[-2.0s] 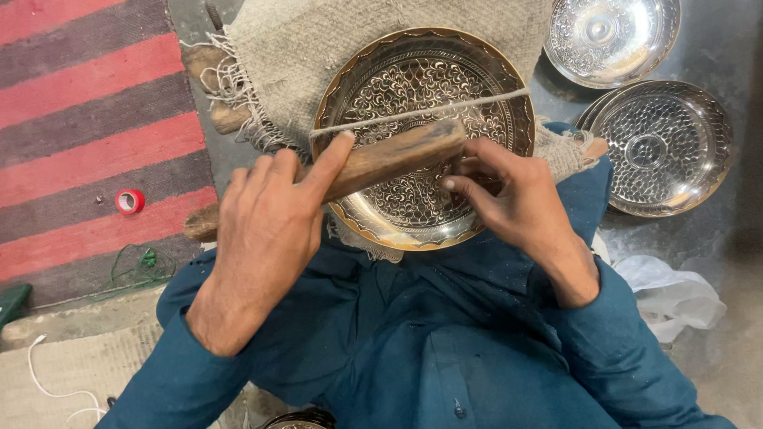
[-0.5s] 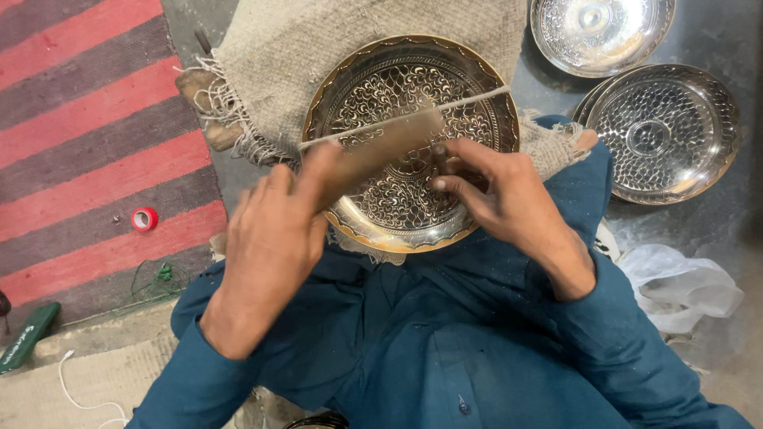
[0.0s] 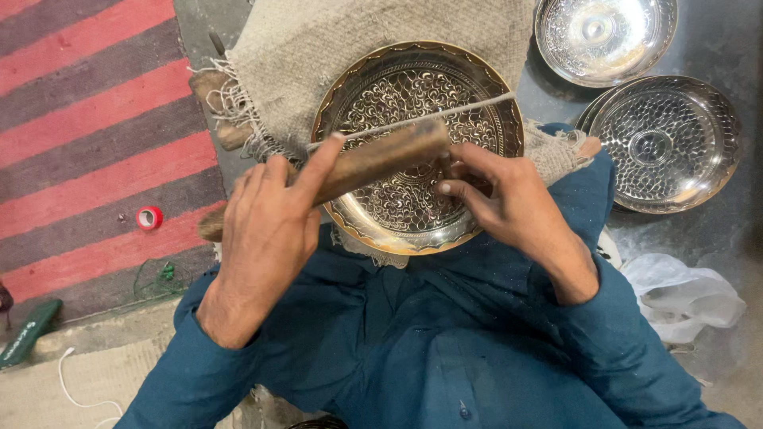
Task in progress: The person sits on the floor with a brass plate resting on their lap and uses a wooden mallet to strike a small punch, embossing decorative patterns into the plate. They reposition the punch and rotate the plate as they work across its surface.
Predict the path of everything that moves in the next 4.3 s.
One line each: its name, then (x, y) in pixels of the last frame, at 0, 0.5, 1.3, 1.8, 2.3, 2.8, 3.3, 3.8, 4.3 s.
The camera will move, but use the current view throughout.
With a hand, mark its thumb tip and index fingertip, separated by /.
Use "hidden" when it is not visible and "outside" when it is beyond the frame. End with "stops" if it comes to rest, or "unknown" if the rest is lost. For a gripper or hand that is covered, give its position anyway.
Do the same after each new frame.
wooden stick mallet: (328, 179) (343, 166) (337, 145) (369, 151) (352, 150) (312, 139) (348, 153) (365, 143) (331, 155)
small metal punch with red tape: (447, 170) (465, 170) (465, 173) (468, 171) (466, 171) (468, 169) (460, 166) stops
left hand: (306, 205)/(336, 135) (321, 212)/(331, 132) (323, 147)/(379, 94) (336, 199)/(365, 115) (323, 185)/(357, 115) (309, 139)/(361, 98) (316, 186)/(349, 107) (321, 189)/(347, 106) (311, 160)/(356, 108)
right hand: (441, 191)/(434, 158) (459, 187)/(460, 164) (455, 186)/(463, 166) (456, 187)/(462, 164) (452, 186)/(462, 166) (453, 185)/(460, 165) (449, 187)/(461, 159) stops

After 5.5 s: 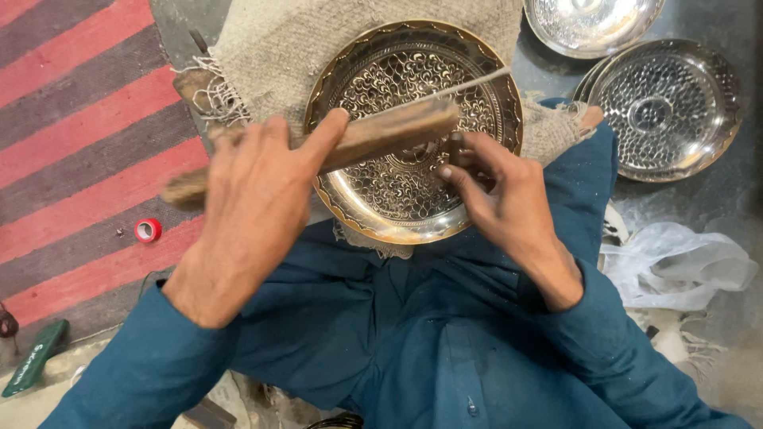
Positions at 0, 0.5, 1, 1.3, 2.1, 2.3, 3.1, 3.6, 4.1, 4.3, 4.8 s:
wooden stick mallet: (312, 153) (242, 245) (234, 332) (237, 333) (270, 365) (296, 369) (365, 299) (372, 298) (371, 284) (377, 301) (350, 287)
small metal punch with red tape: (454, 153) (473, 170) (629, 40) (600, 49) hidden hidden hidden (595, 56) (395, 207) (382, 210) (374, 204)
left hand: (298, 159)/(344, 95) (272, 278)/(239, 241) (263, 335)/(244, 328) (263, 328)/(235, 325) (290, 357)/(250, 353) (313, 365)/(273, 357) (384, 297)/(363, 280) (349, 245)/(325, 224) (375, 248)/(336, 226) (399, 308)/(372, 285) (376, 296)/(338, 273)
right hand: (446, 173)/(450, 138) (457, 199)/(486, 167) (598, 26)/(605, 72) (568, 44)/(582, 65) (446, 87)/(426, 64) (444, 92)/(430, 72) (460, 53)/(453, 47) (595, 52)/(584, 45) (411, 219)/(390, 214) (401, 220)/(378, 217) (392, 213)/(363, 205)

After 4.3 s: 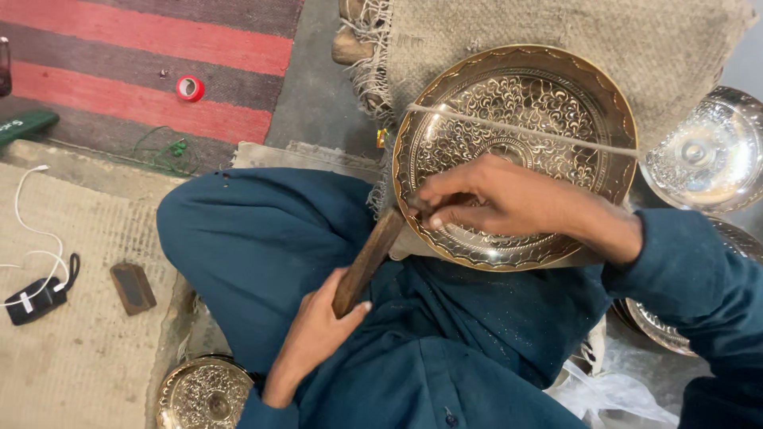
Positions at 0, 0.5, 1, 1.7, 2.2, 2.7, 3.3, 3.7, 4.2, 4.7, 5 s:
wooden stick mallet: (354, 284) (343, 258) (335, 248) (330, 240) (341, 232) (320, 238) (330, 235) (336, 233) (340, 235) (311, 250) (320, 306)
small metal punch with red tape: (423, 207) (419, 197) (420, 196) (417, 193) (421, 199) (421, 198) (421, 197) (424, 191) (419, 197) (432, 177) (469, 189)
left hand: (370, 302)/(357, 267) (358, 278)/(340, 237) (342, 271)/(316, 209) (329, 259)/(308, 197) (330, 257)/(319, 197) (332, 254)/(315, 194) (333, 254)/(316, 194) (343, 261)/(325, 197) (336, 262)/(320, 206) (321, 273)/(302, 214) (325, 326)/(317, 272)
right hand: (434, 227)/(415, 211) (430, 215)/(407, 192) (428, 217)/(407, 193) (430, 217)/(410, 192) (432, 219)/(412, 196) (434, 219)/(412, 196) (438, 219)/(415, 201) (432, 216)/(411, 194) (431, 218)/(414, 200) (440, 202)/(423, 184) (462, 219)/(480, 187)

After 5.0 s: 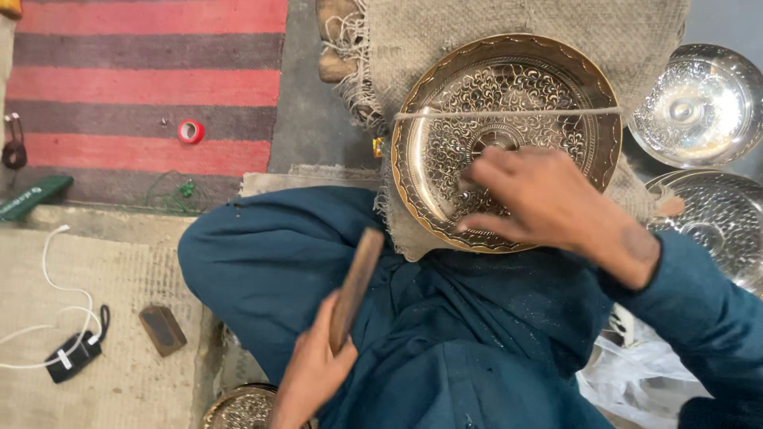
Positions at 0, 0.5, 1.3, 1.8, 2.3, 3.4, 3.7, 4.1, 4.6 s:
wooden stick mallet: (343, 319) (375, 348) (375, 348) (375, 348) (375, 348) (328, 320) (350, 232) (418, 156) (435, 139)
small metal punch with red tape: (469, 182) (588, 191) (569, 227) (569, 221) (620, 126) (525, 192) (530, 189) (525, 195) (525, 196)
beige holding cord: (508, 113) (508, 113) (508, 113) (508, 113) (508, 128) (535, 124) stops
left hand: (351, 339)/(335, 287) (346, 315)/(345, 298) (397, 154)/(398, 145) (393, 157)/(395, 152) (448, 243)/(452, 249) (309, 322)/(339, 315) (342, 267)/(350, 234) (374, 188)/(406, 134) (389, 167)/(458, 102)
right hand: (467, 212)/(479, 179) (570, 178)/(588, 199) (554, 224)/(555, 232) (555, 217)/(557, 225) (600, 111)/(613, 118) (508, 206)/(523, 185) (512, 204)/(525, 187) (508, 213)/(525, 191) (508, 212)/(524, 186)

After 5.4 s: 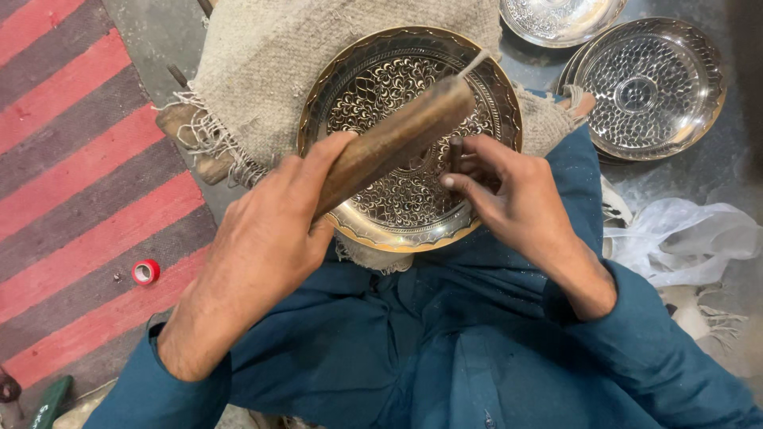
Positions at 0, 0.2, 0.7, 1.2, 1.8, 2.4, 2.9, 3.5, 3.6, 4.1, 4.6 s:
wooden stick mallet: (348, 170) (344, 169) (332, 169) (329, 172) (327, 169) (322, 172) (338, 208) (324, 184) (324, 202) (328, 187) (316, 198)
small metal punch with red tape: (454, 158) (455, 158) (454, 158) (453, 165) (451, 164) (451, 163) (436, 165) (427, 165) stops
left hand: (330, 217)/(343, 128) (318, 211)/(339, 127) (307, 188)/(342, 119) (304, 185)/(344, 125) (306, 185)/(343, 122) (296, 183)/(339, 118) (325, 251)/(321, 173) (312, 229)/(301, 140) (305, 242)/(317, 161) (307, 237)/(303, 155) (294, 220)/(309, 155)
right hand: (448, 180)/(455, 144) (449, 181)/(455, 146) (448, 180)/(452, 147) (450, 184)/(451, 149) (447, 181)/(449, 152) (447, 183)/(450, 150) (439, 189)/(429, 154) (431, 188)/(425, 154) (430, 189)/(422, 160) (432, 187)/(426, 149) (429, 185)/(425, 146)

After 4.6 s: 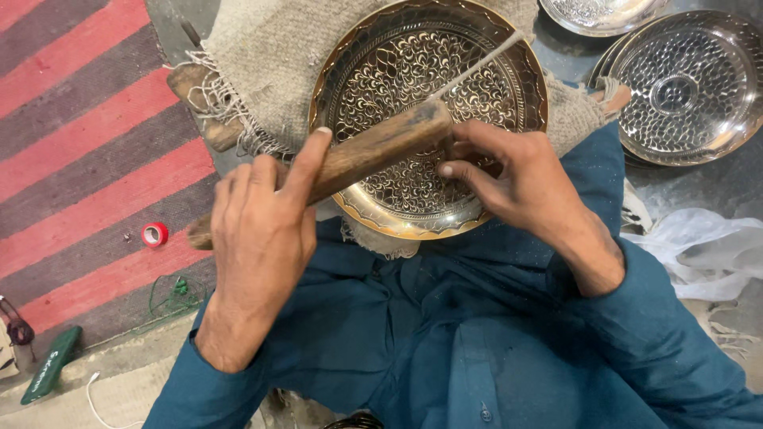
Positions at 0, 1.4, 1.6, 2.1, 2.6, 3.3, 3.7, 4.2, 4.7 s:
wooden stick mallet: (324, 173) (331, 164) (327, 163) (321, 283) (404, 361) (404, 361) (409, 353) (349, 248) (341, 188)
small metal punch with red tape: (446, 153) (440, 149) (440, 148) (569, 105) (572, 92) (522, 136) (460, 132) (455, 135) (449, 140)
beige holding cord: (435, 95) (435, 95) (435, 95) (435, 95) (435, 95) (421, 140) stops
left hand: (302, 195)/(321, 128) (304, 198)/(314, 124) (300, 189)/(314, 119) (324, 313)/(324, 253) (373, 302)/(367, 301) (343, 219)/(331, 207) (415, 379)/(399, 332) (372, 277)/(342, 229) (346, 227)/(322, 149)
right hand: (443, 171)/(442, 130) (442, 174)/(436, 136) (443, 173)/(435, 136) (560, 114)/(563, 90) (562, 100)/(564, 66) (516, 147)/(509, 117) (467, 156)/(454, 125) (466, 158)/(452, 134) (456, 162)/(444, 130)

